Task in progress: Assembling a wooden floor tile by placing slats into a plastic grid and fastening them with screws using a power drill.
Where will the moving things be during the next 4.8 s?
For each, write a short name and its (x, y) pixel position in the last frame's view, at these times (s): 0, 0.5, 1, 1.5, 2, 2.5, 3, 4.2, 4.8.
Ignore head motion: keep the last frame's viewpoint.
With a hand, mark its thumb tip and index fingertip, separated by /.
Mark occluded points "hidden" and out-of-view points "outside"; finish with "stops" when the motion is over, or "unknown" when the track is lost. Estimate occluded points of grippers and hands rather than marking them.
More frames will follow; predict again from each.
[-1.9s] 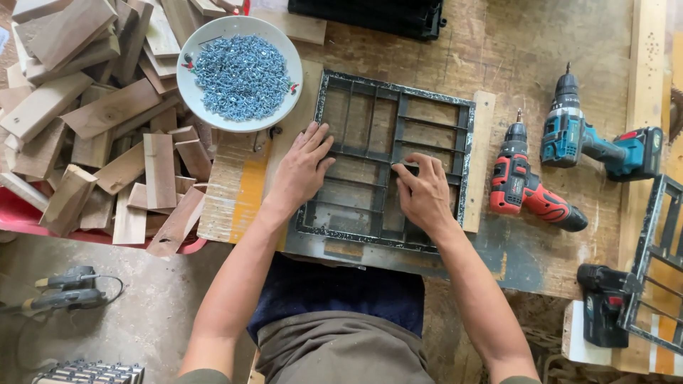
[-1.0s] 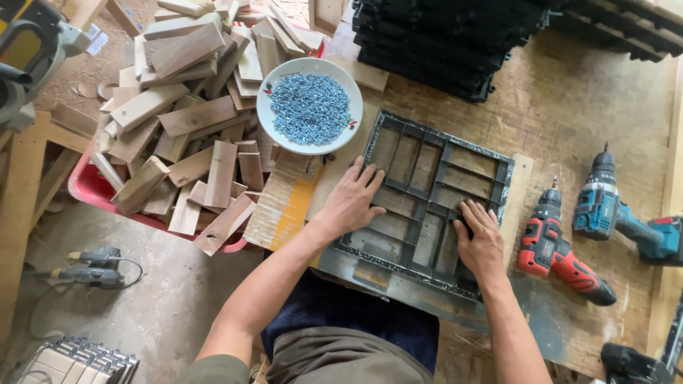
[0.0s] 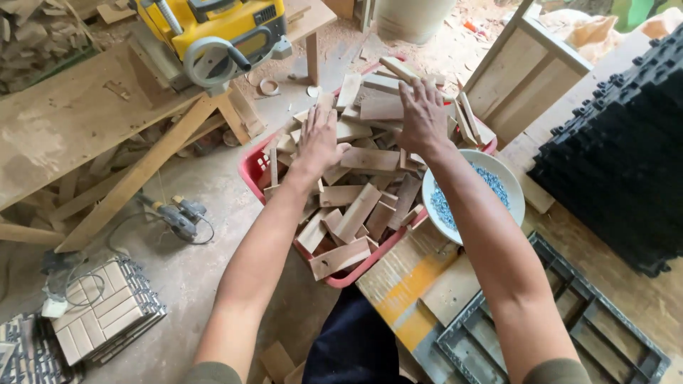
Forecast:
bundle of wooden slats: hidden hidden (346, 164) (425, 289) (505, 331) (526, 318) (509, 300) (511, 306) (511, 306)
tan slat with reddish grain: hidden hidden hidden hidden (500, 337) (559, 329) (543, 285) (520, 272) (529, 274)
left hand: (352, 152)/(335, 115) (354, 164)/(337, 135) (326, 178)/(310, 165) (408, 289)/(423, 257) (485, 294)/(465, 290) (513, 305)/(488, 293) (486, 310)/(465, 254) (486, 282)/(465, 253) (487, 286)/(470, 255)
right hand: (395, 134)/(401, 84) (387, 139)/(380, 91) (357, 183)/(387, 124) (391, 286)/(421, 239) (515, 329)/(498, 301) (603, 330)/(583, 283) (564, 273)/(578, 260) (531, 254)/(556, 251) (507, 303)/(535, 248)

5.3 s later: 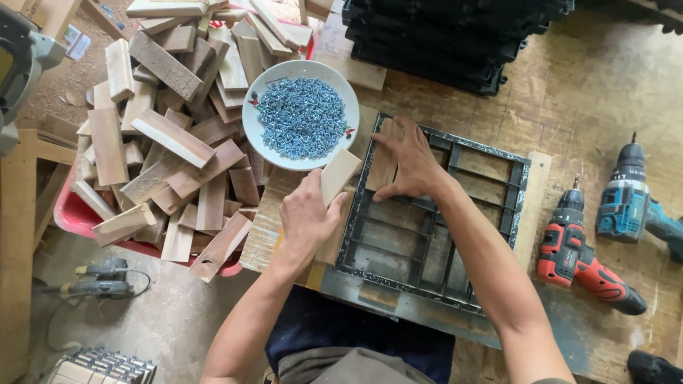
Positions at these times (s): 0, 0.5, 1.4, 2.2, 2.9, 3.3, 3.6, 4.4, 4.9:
pale yellowish slat: (334, 181) (336, 184) (440, 167) (411, 165) (411, 163) (416, 164) stops
brown wooden slat: hidden hidden hidden hidden hidden hidden hidden (324, 213) (342, 213)
left hand: (346, 197)/(323, 174) (346, 197)/(323, 178) (383, 208)/(391, 163) (391, 207)/(387, 168) (392, 199)/(389, 167) (381, 197)/(380, 165) (382, 214)/(395, 148) (336, 219)/(304, 184) (361, 214)/(354, 195)
right hand: (371, 205)/(370, 136) (367, 196)/(383, 127) (452, 148)/(456, 115) (400, 141)/(420, 125) (390, 166)/(413, 131) (389, 177)/(407, 140) (395, 177)/(412, 138) (344, 210)/(349, 179) (367, 190)/(367, 163)

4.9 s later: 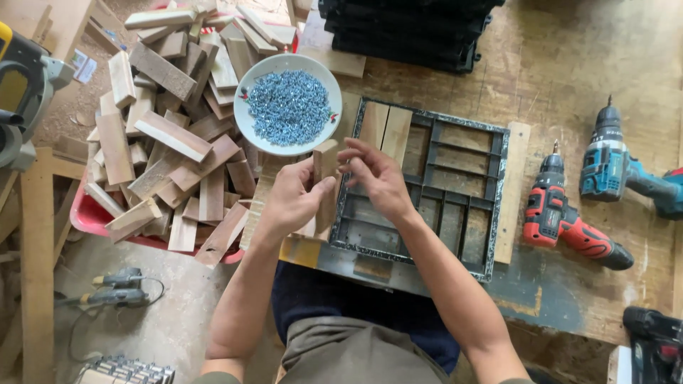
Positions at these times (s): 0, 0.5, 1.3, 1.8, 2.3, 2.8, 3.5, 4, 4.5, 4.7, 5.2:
brown wooden slat: (324, 183) (427, 171) (421, 151) (419, 152) (417, 154) (423, 153) (474, 144) (469, 141) (466, 138) (465, 140) (469, 143)
pale pinkish slat: hidden (337, 194) (337, 194) (337, 194) (334, 194) (361, 176) (398, 143) (395, 141) (395, 140) (396, 142) (441, 155)
left hand: (342, 183)/(334, 167) (440, 173)/(439, 166) (338, 206)/(313, 174) (331, 203)/(312, 173) (329, 201)/(314, 171) (362, 191)/(361, 159) (417, 156)/(418, 124) (417, 153)/(420, 122) (416, 152)/(420, 120) (416, 153)/(420, 122) (444, 141)/(441, 94)
right hand: (349, 164)/(346, 140) (453, 151)/(447, 118) (414, 122)/(423, 109) (416, 130)/(424, 114) (412, 146)/(424, 120) (408, 147)/(432, 115) (458, 159)/(463, 126) (456, 156)/(460, 128) (451, 151)/(451, 126) (453, 150)/(448, 120) (441, 173)/(425, 151)

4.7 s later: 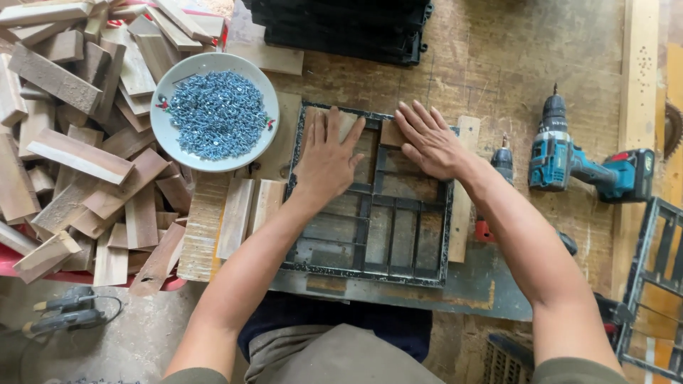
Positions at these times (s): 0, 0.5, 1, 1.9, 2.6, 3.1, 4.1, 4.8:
pale pinkish slat: (335, 147) (377, 166) (382, 216) (412, 163) stops
pale wooden slat: (235, 218) (235, 218) (235, 218) (245, 214) (356, 209) (410, 187) stops
left hand: (361, 154)/(362, 120) (382, 149)/(373, 98) (369, 209)/(379, 162) (257, 208)/(241, 181) (343, 199)/(347, 157) (340, 194)/(343, 167) (274, 214)/(255, 186) (278, 214)/(260, 180)
right hand: (401, 146)/(395, 113) (382, 183)/(366, 157) (372, 232)/(371, 202) (402, 173)/(392, 160) (360, 227)/(354, 209) (414, 203)/(406, 181) (397, 215)/(397, 176) (405, 177)/(422, 138)

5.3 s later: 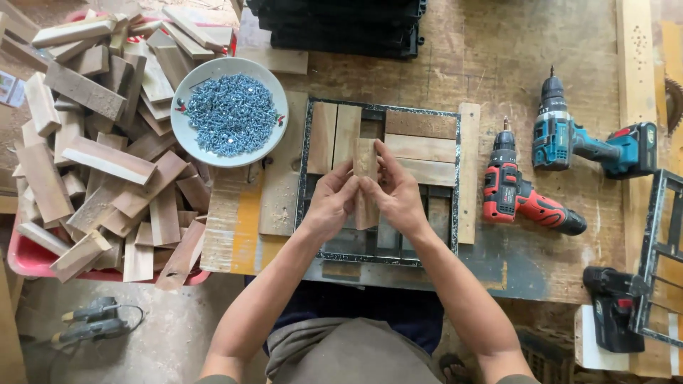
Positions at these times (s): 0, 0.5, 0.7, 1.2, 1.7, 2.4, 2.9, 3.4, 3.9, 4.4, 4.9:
light brown wooden slat: (366, 183) (375, 138) (373, 140) stops
two-tone pink and white slat: (109, 161) (109, 161) (109, 161) (109, 161) (109, 161) (109, 161) (109, 161) (109, 161) (88, 145) (305, 155) (333, 186)
pinkish slat with knot: hidden hidden hidden hidden hidden hidden hidden hidden (149, 208) (212, 233) (270, 233)
left hand: (358, 175)/(363, 152) (353, 192)/(344, 145) (352, 184)/(349, 146) (370, 179)/(365, 144) (366, 176)/(370, 153) (368, 176)/(364, 147) (370, 178)/(360, 144) (150, 189)/(99, 177) (145, 198)/(116, 191) (222, 240)/(226, 239) (272, 236)/(278, 231)
right hand: (362, 181)/(379, 138) (383, 120)/(388, 96) (378, 128)/(384, 97) (373, 132)/(376, 105) (367, 145)/(372, 109) (381, 152)/(373, 109) (379, 156)/(372, 111) (194, 151)/(171, 124) (99, 157)/(84, 133) (312, 155)/(276, 135) (338, 201)/(319, 189)

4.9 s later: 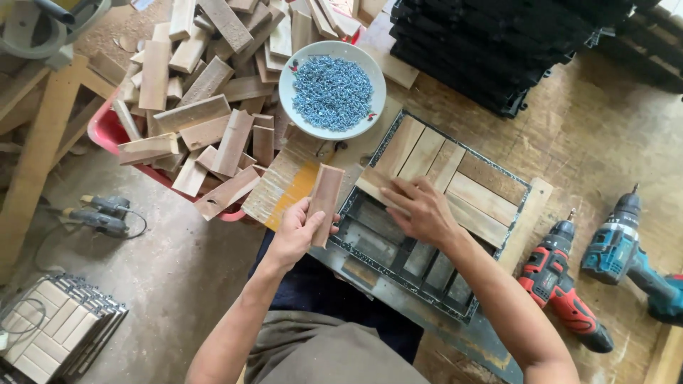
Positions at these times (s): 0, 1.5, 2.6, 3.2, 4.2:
pinkish slat with knot: (323, 206) (366, 216) (249, 89) (239, 89) (239, 89)
cream wooden slat: (233, 143) (233, 143) (233, 143) (204, 136) (380, 216)
left hand: (323, 210)/(329, 208) (356, 196)/(354, 158) (192, 128)/(177, 108) (154, 112)/(150, 104) (354, 217)/(362, 199)
right hand: (390, 208)/(381, 190) (374, 236)/(364, 213) (247, 114)/(241, 91) (222, 133)/(200, 111) (377, 231)/(380, 216)

